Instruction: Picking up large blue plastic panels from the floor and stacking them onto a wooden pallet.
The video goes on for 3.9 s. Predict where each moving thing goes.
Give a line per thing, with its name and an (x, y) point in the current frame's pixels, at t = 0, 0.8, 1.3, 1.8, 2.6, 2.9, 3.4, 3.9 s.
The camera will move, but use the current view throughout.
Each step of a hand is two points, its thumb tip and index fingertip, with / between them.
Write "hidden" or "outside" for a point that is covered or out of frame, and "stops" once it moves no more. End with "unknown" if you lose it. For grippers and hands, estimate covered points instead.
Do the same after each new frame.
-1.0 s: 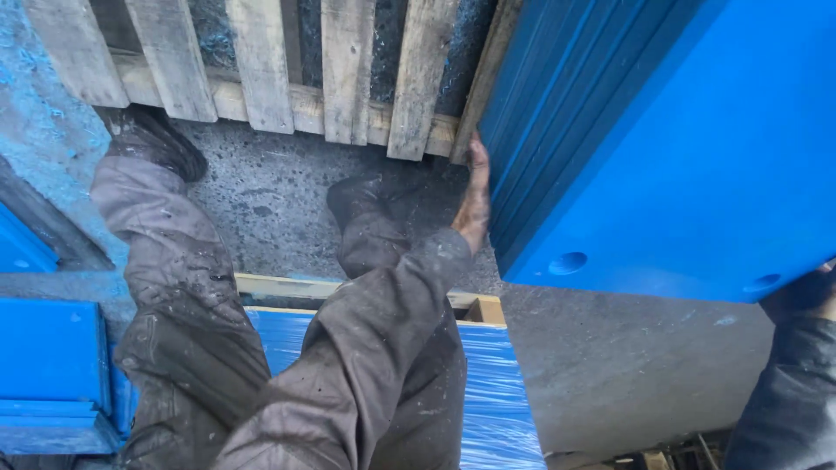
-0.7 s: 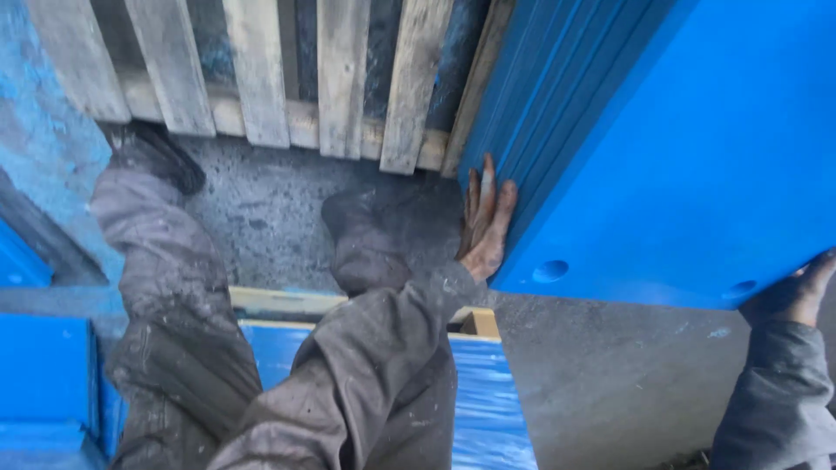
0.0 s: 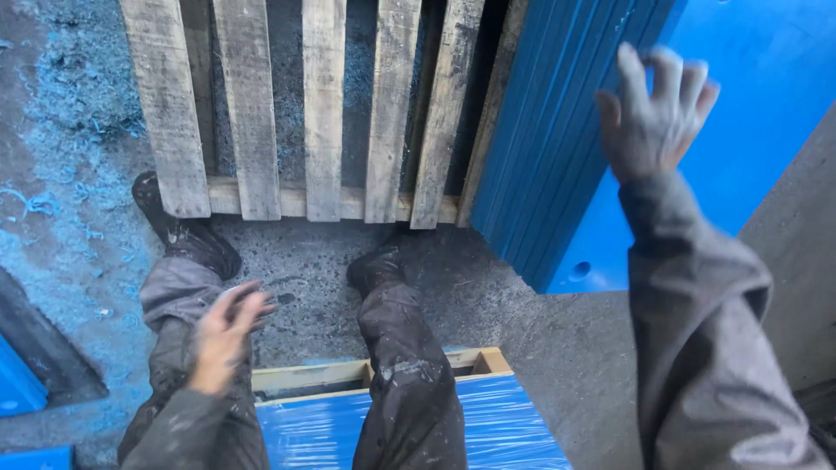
blue plastic panel with corner holes: (14, 385) (14, 385) (14, 385) (14, 385) outside outside outside outside
left hand: (252, 295)/(253, 281) (125, 432)/(137, 420) (180, 464)/(191, 451) (142, 431)/(154, 425) (54, 385)/(66, 390) (32, 398)/(39, 398) (48, 389)/(62, 387) (58, 396)/(72, 394)
right hand: (602, 96)/(623, 57) (239, 279)/(208, 243) unknown

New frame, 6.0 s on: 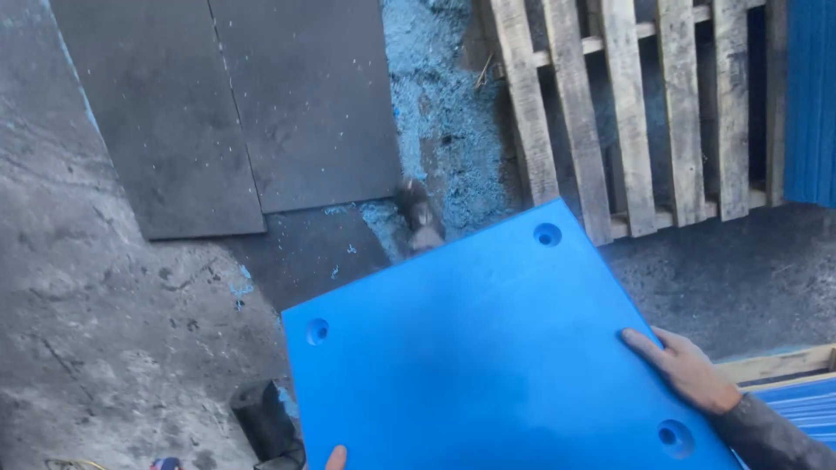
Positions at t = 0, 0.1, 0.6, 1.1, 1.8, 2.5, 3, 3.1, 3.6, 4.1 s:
blue plastic panel with corner holes: (490, 372) (490, 325) (552, 121) outside outside outside outside outside outside outside
right hand: (626, 340)/(620, 349) (652, 299)/(639, 309) (792, 179)/(759, 222) outside outside outside outside outside outside outside

